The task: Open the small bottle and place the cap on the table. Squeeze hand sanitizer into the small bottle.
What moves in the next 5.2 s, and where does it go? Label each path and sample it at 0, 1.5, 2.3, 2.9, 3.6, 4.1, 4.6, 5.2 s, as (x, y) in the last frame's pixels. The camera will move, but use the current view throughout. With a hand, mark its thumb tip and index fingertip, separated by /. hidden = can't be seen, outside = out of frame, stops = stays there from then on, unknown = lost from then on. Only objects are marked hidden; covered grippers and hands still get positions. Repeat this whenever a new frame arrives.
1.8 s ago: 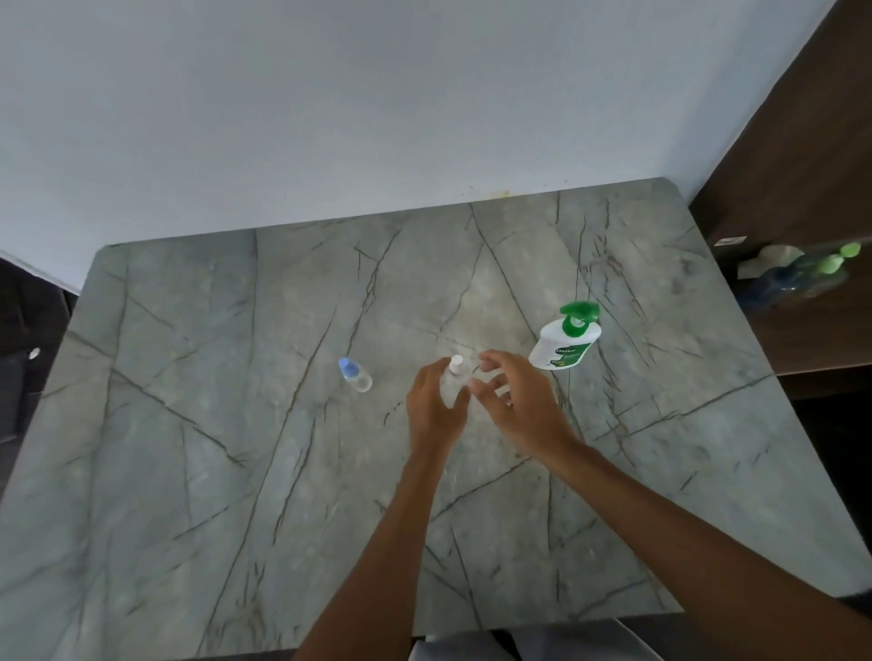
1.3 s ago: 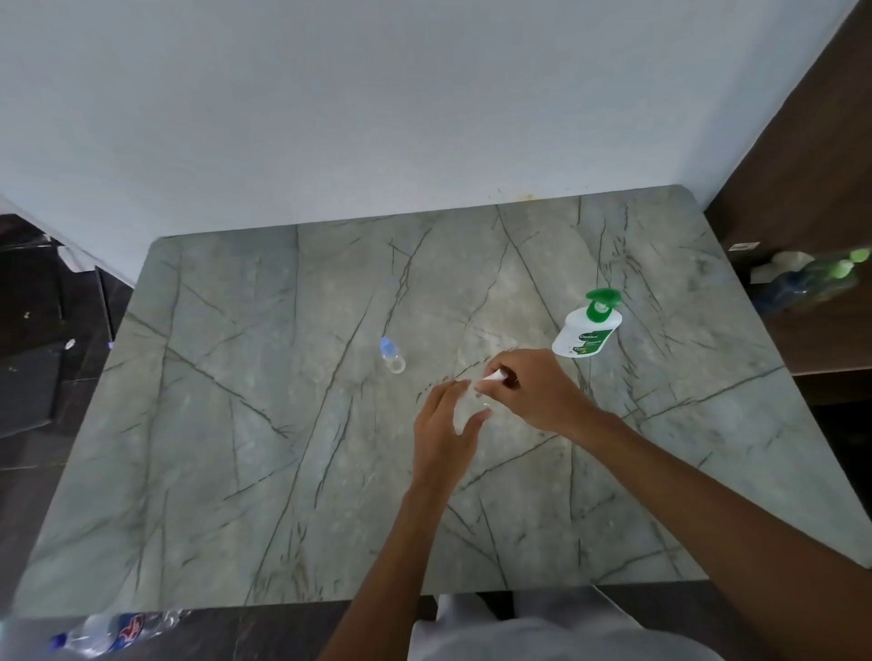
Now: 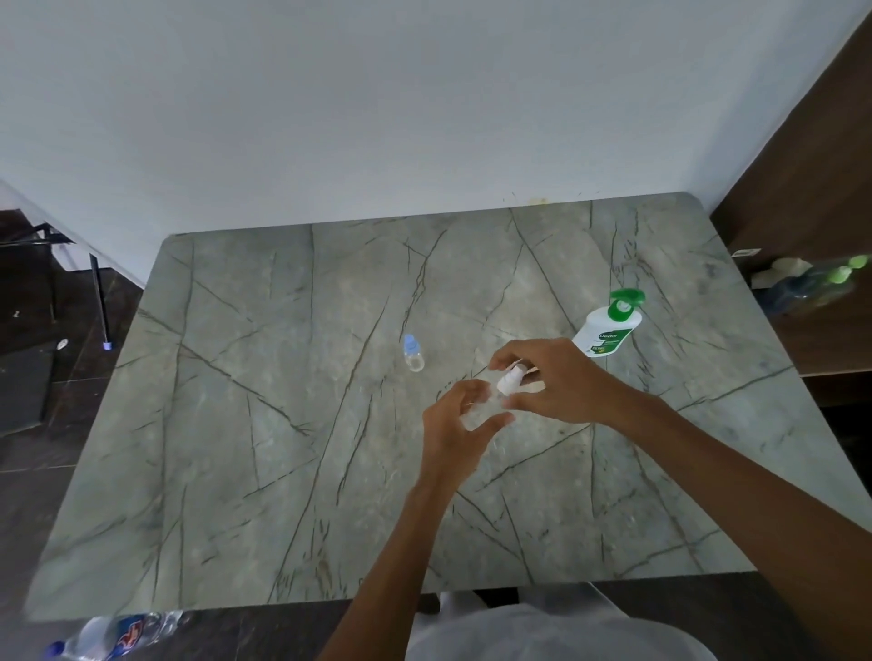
small clear plastic bottle: (480, 410) (478, 415) (412, 419) (388, 443) (426, 454) (484, 470) (485, 442) (498, 448)
white spray cap with tube: (511, 379) (530, 361) (483, 356) (456, 356) (459, 360) (459, 360) (459, 360) hidden
white sanitizer bottle with green pump: (608, 330) (608, 330) (608, 330) (608, 330) (608, 330) (608, 330) (607, 331) (583, 443)
left hand: (514, 415)/(492, 387) (509, 418)/(486, 393) (439, 422)/(414, 402) (416, 447)/(392, 426) (453, 463)/(430, 438) (509, 474)/(478, 454) (505, 443)/(485, 426) (515, 445)/(501, 427)
right hand: (500, 399)/(493, 373) (524, 376)/(516, 360) (483, 363)/(477, 357) (460, 364)/(447, 342) (547, 384)/(554, 355) (609, 357)/(646, 302) (597, 341)/(645, 294) (573, 456)/(608, 418)

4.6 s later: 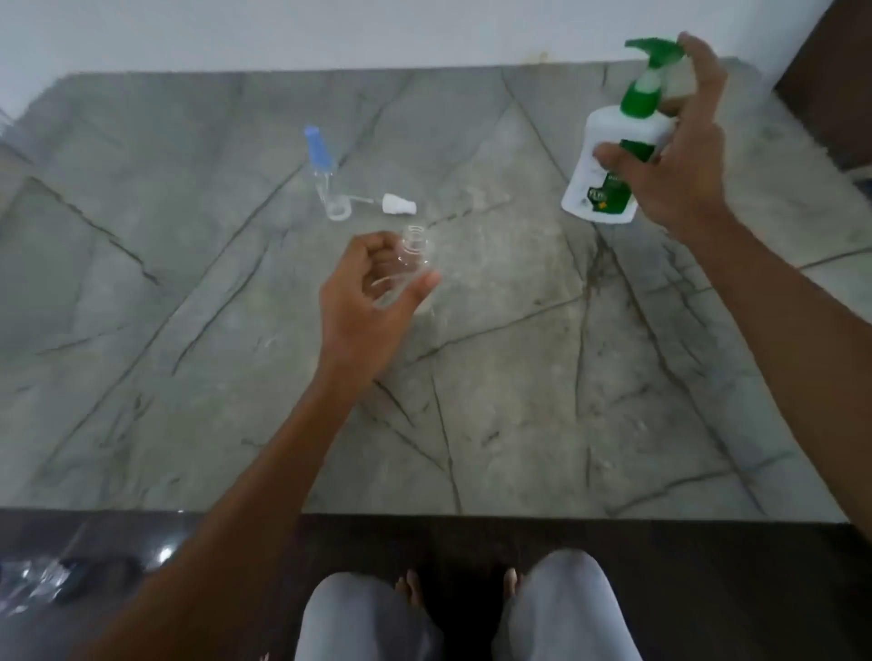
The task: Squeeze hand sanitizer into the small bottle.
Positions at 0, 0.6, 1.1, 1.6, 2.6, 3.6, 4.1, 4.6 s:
small clear plastic bottle: (402, 268) (420, 266) (383, 229) (389, 222) (383, 222) (389, 230) (384, 223) (384, 223)
white sanitizer bottle with green pump: (617, 157) (567, 284) (551, 273) (524, 259) (511, 265) (512, 273) stops
left hand: (436, 274)/(406, 244) (448, 261)/(427, 232) (407, 225)/(394, 190) (414, 229)/(403, 190) (409, 220)/(397, 177) (415, 229)/(405, 182) (409, 221)/(399, 176) (408, 224)/(397, 173)
right hand: (601, 146)/(684, 48) (547, 285)/(612, 161) (503, 271)/(546, 142) (451, 254)/(462, 140) (423, 265)/(419, 170) (429, 279)/(432, 181) (416, 275)/(416, 178) (421, 273)/(415, 168)

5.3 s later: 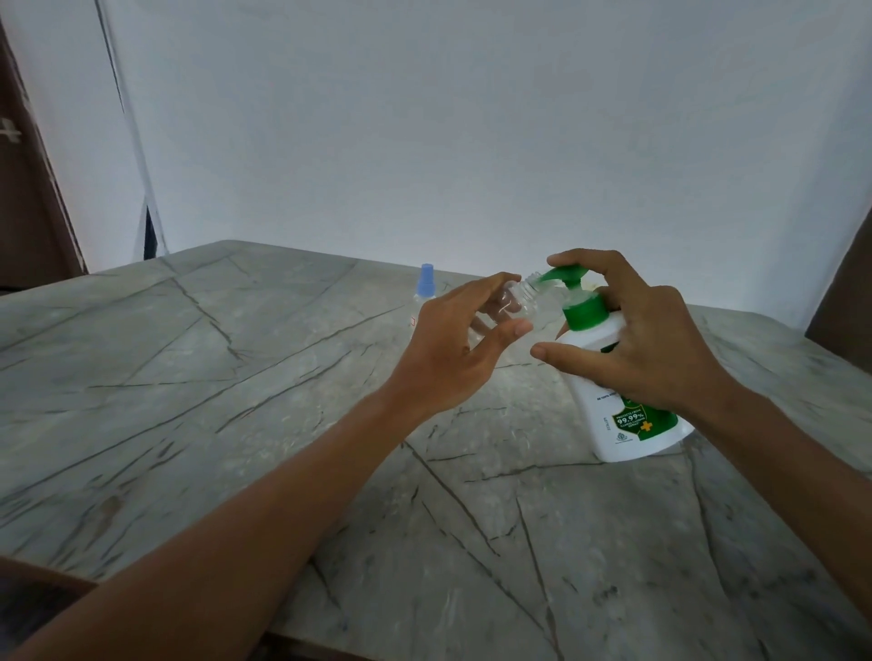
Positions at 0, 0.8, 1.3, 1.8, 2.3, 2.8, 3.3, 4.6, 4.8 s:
small clear plastic bottle: (501, 311) (505, 310) (503, 309) (489, 320) (491, 319) (487, 320) (503, 323) stops
white sanitizer bottle with green pump: (621, 383) (621, 383) (619, 383) (618, 399) (614, 393) (609, 399) (618, 397) stops
left hand: (528, 312)/(520, 272) (532, 310)/(522, 269) (530, 311)/(519, 269) (520, 321)/(510, 285) (521, 319)/(512, 287) (515, 321)/(505, 289) (534, 326)/(523, 289) stops
right hand: (531, 351)/(554, 258) (533, 356)/(561, 262) (537, 356)/(562, 266) (534, 352)/(552, 264) (534, 359)/(554, 269) (526, 376)/(549, 251) (546, 367)/(566, 275) (554, 369)/(566, 284) (551, 367)/(564, 275)

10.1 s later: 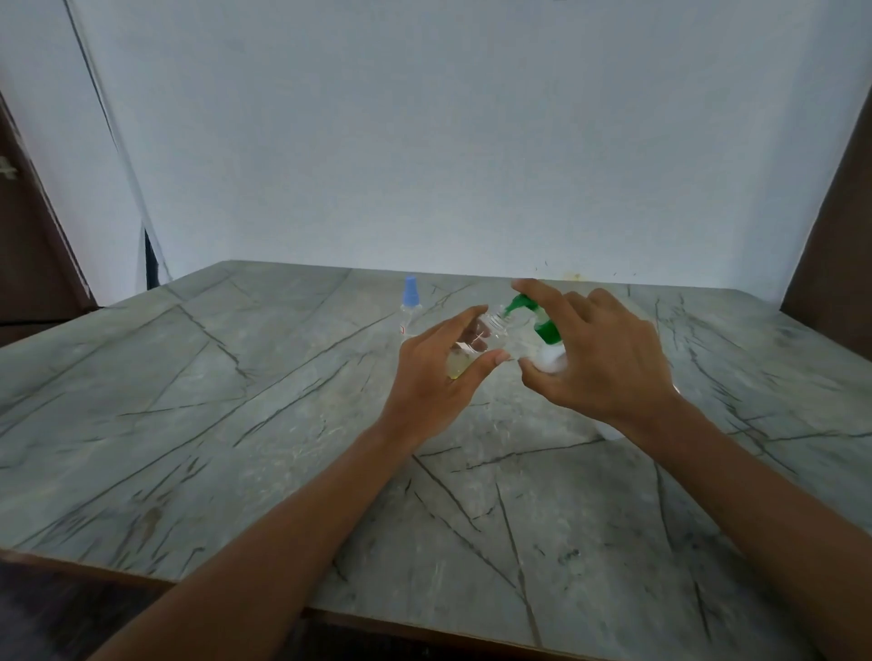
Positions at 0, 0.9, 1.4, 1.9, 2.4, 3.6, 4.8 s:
left hand: (505, 347)/(485, 302) (509, 352)/(491, 308) (505, 346)/(486, 304) (506, 348)/(488, 305) (512, 354)/(496, 309) (507, 349)/(489, 308) (512, 358)/(495, 316)
right hand: (518, 364)/(527, 280) (527, 380)/(533, 297) (526, 378)/(530, 286) (527, 375)/(531, 280) (527, 377)/(534, 296) (527, 374)/(531, 283) (525, 381)/(533, 299)

